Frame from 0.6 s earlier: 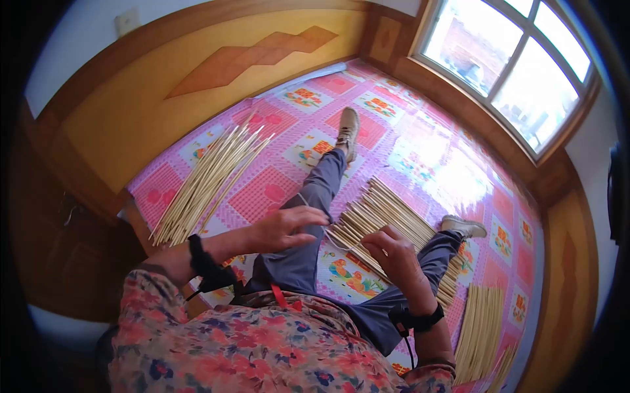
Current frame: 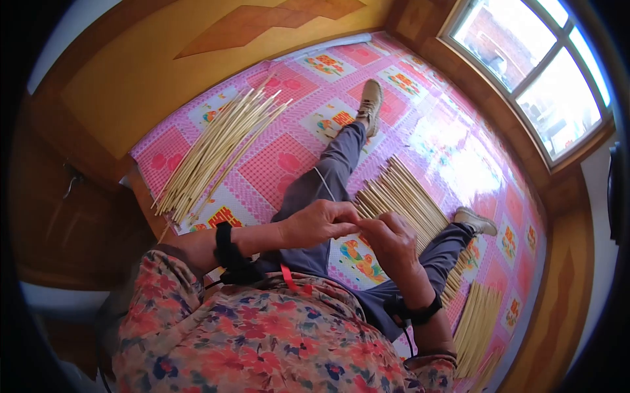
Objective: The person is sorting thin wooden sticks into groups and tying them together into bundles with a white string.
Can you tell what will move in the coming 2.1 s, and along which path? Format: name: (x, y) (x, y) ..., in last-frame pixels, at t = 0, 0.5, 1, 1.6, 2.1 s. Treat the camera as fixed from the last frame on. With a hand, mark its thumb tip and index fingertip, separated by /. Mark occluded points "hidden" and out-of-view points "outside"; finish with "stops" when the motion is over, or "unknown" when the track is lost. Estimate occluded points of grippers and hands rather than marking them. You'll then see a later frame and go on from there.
white string: (335, 201) (356, 227) (394, 227) (433, 272) (396, 274)
left hand: (356, 231)/(357, 227) (353, 228)/(356, 228) (339, 215)/(351, 202) (225, 176)/(225, 175) (226, 180)/(224, 178)
right hand: (366, 230)/(366, 224) (364, 233)/(370, 226) (450, 224)/(445, 220) (552, 271)/(550, 268) (418, 309)/(420, 308)

